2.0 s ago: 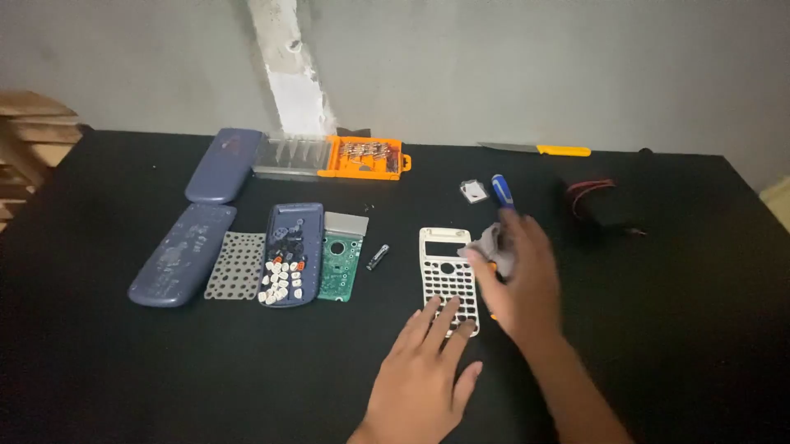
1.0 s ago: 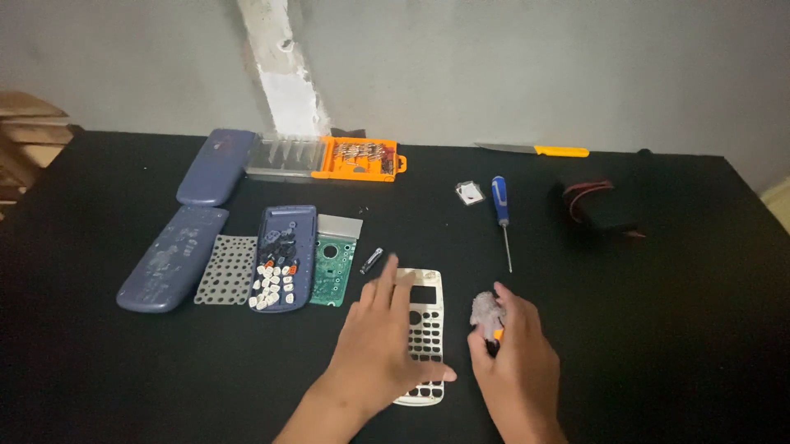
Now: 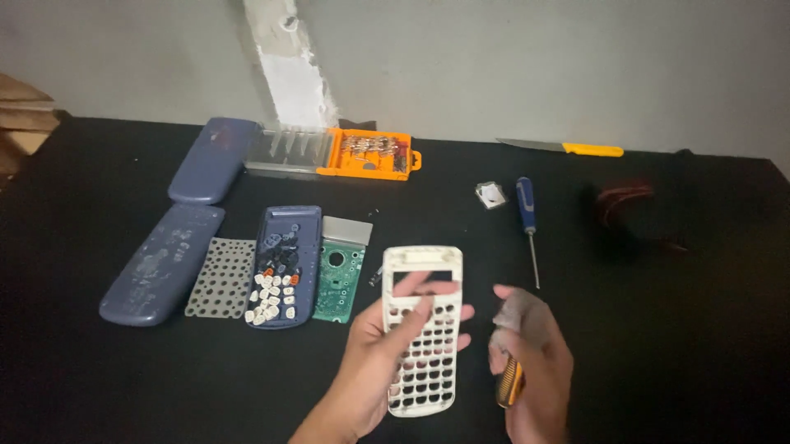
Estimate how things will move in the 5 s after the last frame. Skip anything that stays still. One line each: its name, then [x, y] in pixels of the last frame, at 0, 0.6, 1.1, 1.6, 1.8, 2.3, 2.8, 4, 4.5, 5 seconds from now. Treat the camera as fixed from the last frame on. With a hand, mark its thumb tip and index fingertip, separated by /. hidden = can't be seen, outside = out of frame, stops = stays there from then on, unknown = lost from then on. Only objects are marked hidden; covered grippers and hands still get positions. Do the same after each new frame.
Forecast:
white calculator faceplate: [422, 331] [368, 304] [382, 325] [438, 360] [444, 371] [412, 360] [393, 349] [427, 291] [453, 303] [426, 286]
grey cloth wrapped around an orange-black screwdriver: [513, 323] [426, 349] [436, 359] [467, 377] [454, 397] [486, 370] [465, 384] [434, 385] [442, 386] [435, 375]
left hand: [425, 304]/[437, 268] [328, 306]/[391, 251] [346, 364]/[426, 314] [404, 421]/[452, 315] [402, 416]/[464, 323] [450, 412]/[401, 287] [433, 364]/[405, 300] [387, 329]/[443, 334] [417, 347]/[458, 310] [390, 312]/[446, 331]
right hand: [494, 333]/[497, 291] [409, 361]/[414, 345] [419, 347]/[426, 342] [445, 371]/[436, 360] [438, 361]/[438, 352] [451, 377]/[475, 326] [448, 374]/[486, 363] [422, 390]/[420, 369] [419, 388]/[420, 391] [423, 384]/[423, 353]

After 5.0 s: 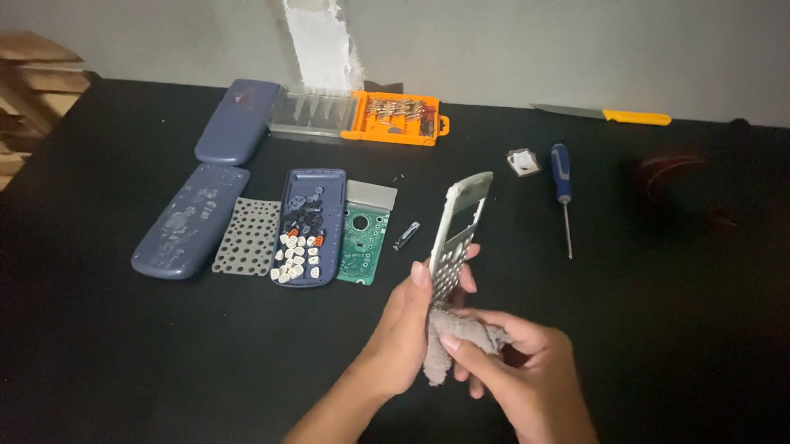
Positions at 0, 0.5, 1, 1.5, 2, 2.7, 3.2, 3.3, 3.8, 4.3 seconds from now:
white calculator faceplate: [456, 244] [450, 244] [487, 266] [485, 262] [489, 268] [466, 246] [495, 268] [500, 280] [513, 306] [520, 314]
grey cloth wrapped around an orange-black screwdriver: [459, 339] [458, 334] [471, 353] [473, 346] [470, 351] [471, 344] [484, 344] [483, 357] [498, 374] [519, 371]
left hand: [418, 269]/[474, 293] [409, 263]/[470, 294] [458, 294]/[487, 268] [438, 291]/[495, 282] [445, 295]/[496, 280] [426, 276]/[474, 302] [463, 294]/[492, 274] [473, 308]/[490, 273] [493, 345]/[503, 276] [500, 359]/[510, 280]
right hand: [447, 347]/[447, 318] [455, 342]/[456, 313] [464, 340]/[464, 343] [449, 356]/[468, 350] [448, 343]/[452, 331] [458, 361]/[457, 329] [474, 352]/[469, 331] [468, 352]/[470, 343] [466, 343]/[494, 326] [475, 342]/[509, 336]

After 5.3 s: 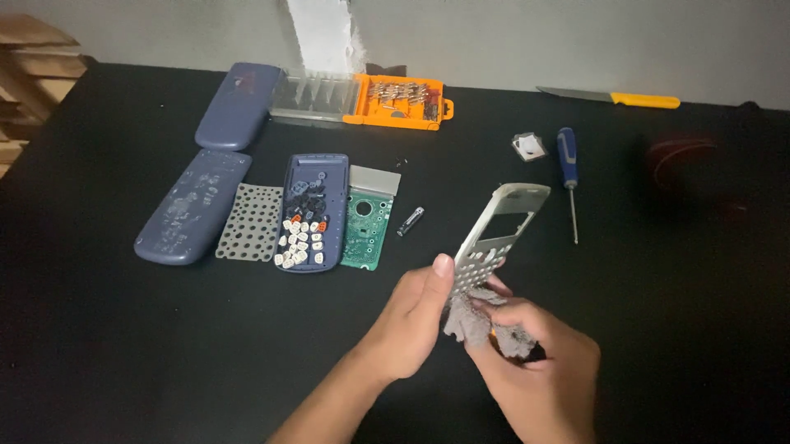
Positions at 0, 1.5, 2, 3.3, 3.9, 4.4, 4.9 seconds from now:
white calculator faceplate: [489, 247] [513, 260] [496, 249] [507, 256] [496, 259] [493, 249] [480, 246]
left hand: [444, 260]/[496, 288] [464, 289]/[500, 267] [449, 282]/[495, 288] [460, 289]/[504, 289] [448, 265]/[502, 292] [448, 260]/[493, 283] [438, 249]/[480, 273]
right hand: [466, 331]/[479, 319] [483, 323]/[493, 323] [473, 321]/[478, 304] [469, 332]/[487, 307] [467, 322]/[467, 339] [466, 317]/[476, 341] [468, 315]/[466, 334]

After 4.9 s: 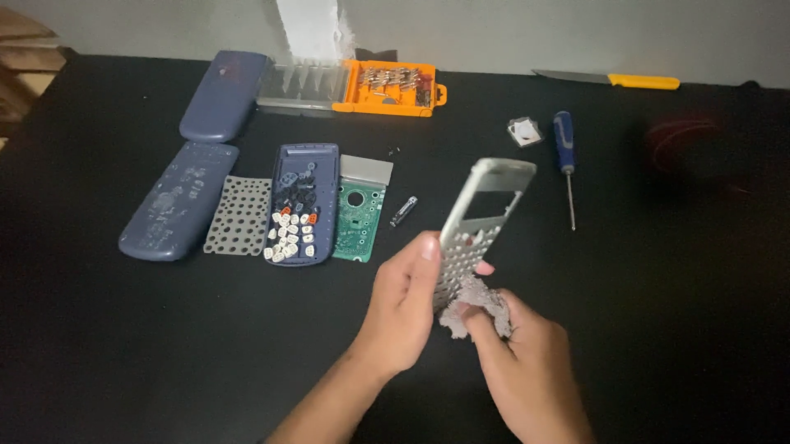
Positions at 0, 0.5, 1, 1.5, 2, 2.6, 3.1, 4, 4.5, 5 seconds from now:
white calculator faceplate: [475, 237] [514, 284] [519, 274] [515, 269] [477, 241] [478, 243] [525, 279] [468, 235] [474, 233] [523, 272]
grey cloth wrapped around an orange-black screwdriver: [475, 308] [488, 329] [493, 320] [489, 320] [479, 307] [478, 310] [503, 322] [474, 312] [478, 316] [489, 335]
left hand: [432, 240]/[476, 265] [481, 297]/[501, 280] [469, 298]/[503, 275] [462, 288]/[496, 287] [438, 243]/[469, 274] [431, 248]/[464, 277] [490, 303]/[511, 272] [420, 237]/[469, 246] [423, 249]/[480, 265] [482, 304]/[501, 274]
right hand: [466, 308]/[464, 327] [466, 319]/[483, 293] [469, 315]/[483, 298] [465, 318]/[477, 313] [459, 312]/[461, 325] [460, 316]/[459, 332] [470, 313]/[478, 327] [455, 311]/[463, 304] [461, 316]/[460, 308] [464, 325]/[473, 307]

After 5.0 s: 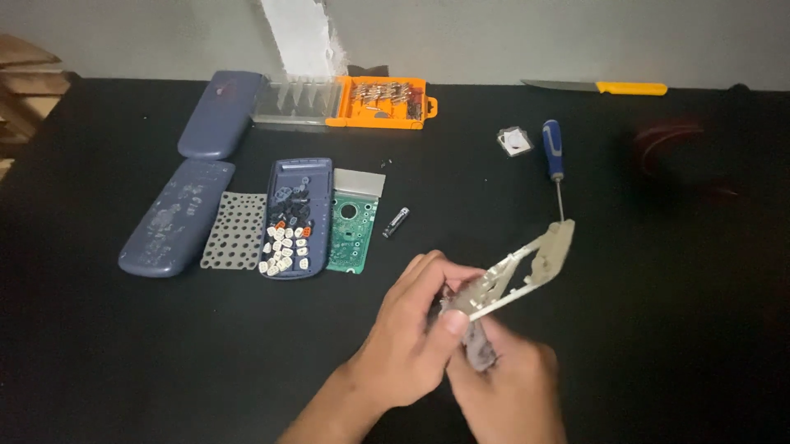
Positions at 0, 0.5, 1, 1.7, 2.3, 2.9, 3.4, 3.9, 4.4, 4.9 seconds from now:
white calculator faceplate: [500, 280] [501, 273] [491, 268] [461, 252] [463, 249] [502, 270] [476, 255] [447, 239] [499, 276] [517, 331]
grey cloth wrapped around an orange-black screwdriver: [476, 343] [471, 342] [467, 338] [458, 331] [452, 334] [471, 345] [459, 341] [451, 335] [450, 350] [460, 351]
left hand: [457, 313]/[482, 282] [441, 308]/[483, 288] [430, 294]/[473, 304] [413, 266]/[468, 294] [414, 262]/[470, 297] [448, 297]/[481, 286] [427, 278]/[466, 298] [398, 255]/[457, 279] [453, 304]/[484, 274] [476, 362]/[492, 280]
right hand: [452, 333]/[460, 315] [446, 336]/[462, 301] [448, 345]/[452, 356] [448, 336]/[449, 337] [435, 339]/[453, 363] [443, 345]/[458, 356] [445, 343]/[450, 302] [425, 347]/[427, 360] [426, 345]/[460, 373] [451, 335]/[469, 346]

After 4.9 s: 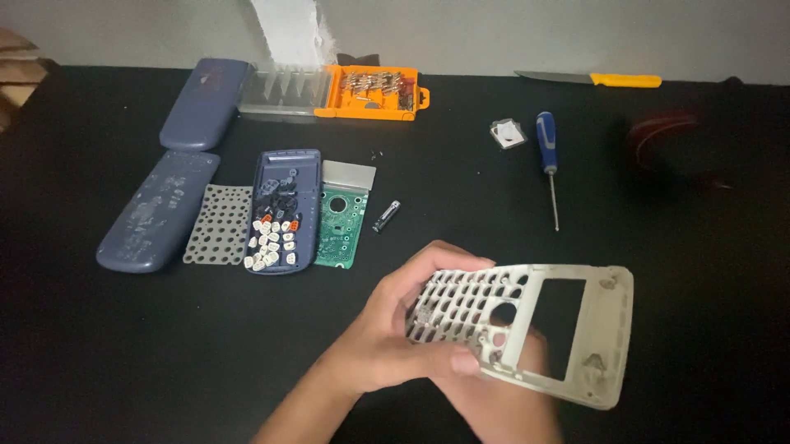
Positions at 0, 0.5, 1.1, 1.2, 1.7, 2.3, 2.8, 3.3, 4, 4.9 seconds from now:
white calculator faceplate: [516, 327] [494, 258] [461, 233] [456, 230] [454, 230] [456, 222] [505, 263] [518, 284] [489, 247] [425, 216]
grey cloth wrapped around an orange-black screwdriver: [456, 346] [467, 347] [443, 337] [444, 336] [449, 335] [453, 337] [473, 347] [446, 363] [448, 341] [441, 356]
left hand: [473, 358]/[489, 273] [459, 300]/[478, 253] [391, 245]/[460, 241] [388, 245]/[456, 238] [376, 242]/[455, 244] [430, 242]/[455, 239] [469, 283]/[476, 251] [466, 288]/[494, 270] [431, 279]/[475, 255] [362, 245]/[415, 235]
right hand: [447, 330]/[465, 341] [450, 319]/[462, 301] [437, 317]/[437, 283] [433, 326]/[436, 281] [437, 338]/[431, 282] [438, 336]/[448, 311] [435, 347]/[451, 331] [439, 332]/[427, 337] [432, 317]/[446, 348] [429, 327]/[430, 302]

